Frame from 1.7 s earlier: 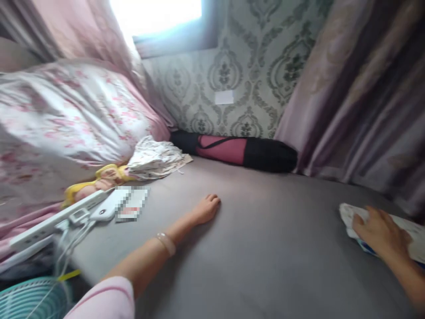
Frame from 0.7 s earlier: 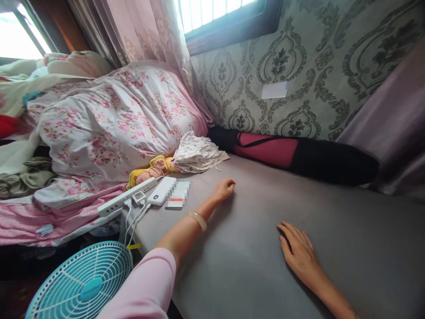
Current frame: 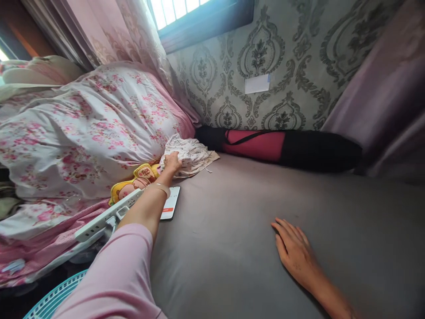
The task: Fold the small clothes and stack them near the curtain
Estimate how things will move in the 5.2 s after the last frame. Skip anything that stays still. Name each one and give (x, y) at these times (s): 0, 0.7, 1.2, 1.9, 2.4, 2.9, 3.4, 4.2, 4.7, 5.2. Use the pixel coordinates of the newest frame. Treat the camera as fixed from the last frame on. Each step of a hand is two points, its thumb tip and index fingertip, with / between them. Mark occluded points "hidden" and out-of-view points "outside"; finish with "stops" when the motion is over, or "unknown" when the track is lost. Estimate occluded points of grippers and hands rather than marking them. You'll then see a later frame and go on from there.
white printed baby shirt with ties: (186, 149) (192, 151) (228, 151) (253, 179) (282, 191) (297, 196) (323, 226) (310, 250) (308, 255) (309, 255)
left hand: (180, 161)/(179, 154) (190, 140)/(189, 143) (213, 126)/(211, 117) (263, 156)/(273, 130) (292, 181)/(290, 138) (291, 191)/(303, 158) (282, 197)/(282, 194) (277, 198)/(271, 203) (280, 208)/(268, 208) (275, 201)/(268, 207)
right hand: (278, 237)/(271, 225) (279, 237)/(271, 225) (280, 237)/(271, 226) (285, 237)/(274, 220) (284, 241)/(275, 217) (304, 227)/(301, 208) (393, 225)/(384, 215) (342, 233)/(333, 233) (334, 233)/(328, 239) (336, 239)/(330, 239)

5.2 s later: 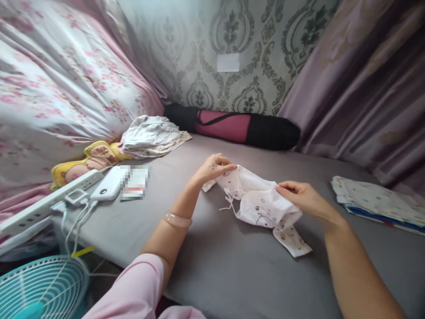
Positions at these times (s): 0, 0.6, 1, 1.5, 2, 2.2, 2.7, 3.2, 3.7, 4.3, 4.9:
white printed baby shirt with ties: (259, 203) (268, 156) (268, 179) (280, 174) (267, 177) (268, 182) (272, 179) (295, 172) (294, 179) outside (240, 235)
left hand: (238, 166)/(233, 172) (241, 117)/(242, 115) (241, 130)/(236, 135) (234, 137)/(232, 137) (240, 146)/(237, 144) (241, 149)/(238, 148) (253, 137)/(249, 136) (254, 136)/(248, 136) (245, 131)/(244, 130) (207, 181)/(217, 169) (225, 181)/(225, 182)
right hand: (276, 188)/(273, 191) (332, 135)/(322, 133) (316, 139)/(308, 143) (345, 158)/(319, 156) (327, 166)/(312, 164) (326, 163)/(311, 162) (334, 155)/(319, 155) (349, 126)/(334, 129) (389, 140)/(357, 137) outside/(400, 223) (266, 194)/(264, 196)

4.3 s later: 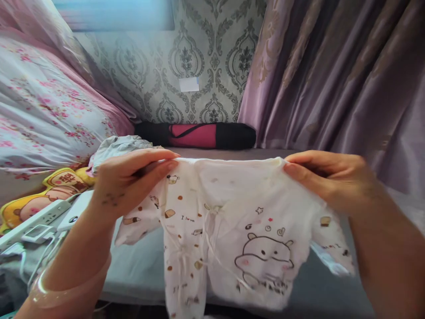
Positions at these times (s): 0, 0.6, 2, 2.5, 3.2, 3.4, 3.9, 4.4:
white printed baby shirt with ties: (232, 230) (222, 227) (223, 191) (218, 190) stops
left hand: (171, 168)/(176, 158) (202, 182)/(202, 184) (224, 166)/(226, 164) (237, 174)/(237, 170) (242, 175)/(240, 170) (244, 177)/(240, 170) (242, 178)/(239, 170) (240, 179)/(240, 170)
right hand: (285, 168)/(279, 168) (237, 185)/(236, 188) (238, 156)/(236, 168) (242, 164)/(246, 172) (264, 171)/(270, 175) (266, 171)/(268, 174) (276, 179)/(276, 180) (239, 172)/(241, 169)

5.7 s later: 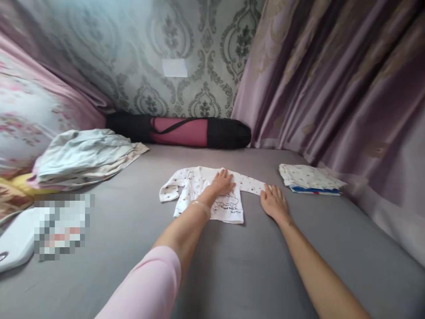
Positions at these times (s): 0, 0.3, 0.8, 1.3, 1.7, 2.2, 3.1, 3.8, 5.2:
left hand: (234, 185)/(232, 175) (208, 179)/(208, 171) (168, 187)/(161, 188) (162, 186)/(162, 187) (149, 181)/(156, 178) (146, 183)/(153, 179) (145, 173)/(144, 174) (146, 179)/(152, 173) (169, 172)/(172, 170)
right hand: (263, 192)/(266, 185) (263, 191)/(265, 185) (230, 173)/(229, 167) (198, 173)/(202, 171) (200, 173)/(201, 171) (203, 171)/(197, 168) (190, 176)/(188, 178) (190, 173)/(189, 173) (189, 175)/(191, 168)

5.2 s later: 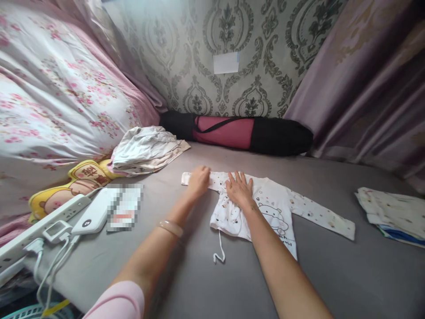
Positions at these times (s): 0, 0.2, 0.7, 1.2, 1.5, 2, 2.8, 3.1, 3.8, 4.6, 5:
left hand: (208, 175)/(211, 173) (227, 184)/(228, 178) (199, 181)/(198, 174) (195, 179)/(195, 174) (206, 181)/(208, 179) (232, 204)/(236, 204) (237, 218)/(235, 216) (235, 210)/(236, 213) (261, 234)/(263, 240) (223, 222)/(219, 227) (218, 223)/(215, 226)
right hand: (228, 181)/(230, 173) (229, 181)/(229, 173) (228, 181)/(230, 173) (240, 172)/(238, 167) (257, 192)/(253, 193) (240, 229)/(244, 221) (265, 212)/(262, 212) (262, 211)/(259, 212) (254, 212)/(251, 214) (247, 188)/(247, 188) (247, 188)/(246, 186)

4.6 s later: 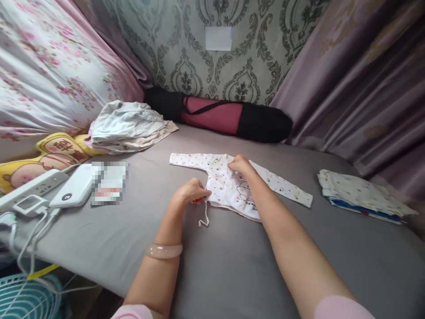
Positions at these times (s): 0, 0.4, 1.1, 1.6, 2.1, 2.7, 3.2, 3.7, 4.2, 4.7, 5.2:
left hand: (209, 195)/(205, 199) (205, 196)/(201, 198) (206, 193)/(200, 196) (206, 184)/(211, 183) (203, 184)/(207, 183) (230, 208)/(229, 203) (230, 202)/(229, 209) (217, 191)/(217, 196) (206, 195)/(200, 199) (215, 176)/(210, 181) (237, 173)/(233, 171)
right hand: (233, 168)/(232, 168) (232, 168)/(232, 167) (226, 172)/(224, 172) (225, 155)/(222, 153) (229, 161)/(227, 164) (237, 194)/(232, 192) (239, 194)/(230, 188) (234, 201)/(226, 198) (230, 198)/(225, 191) (234, 202)/(226, 197) (233, 203)/(226, 193)

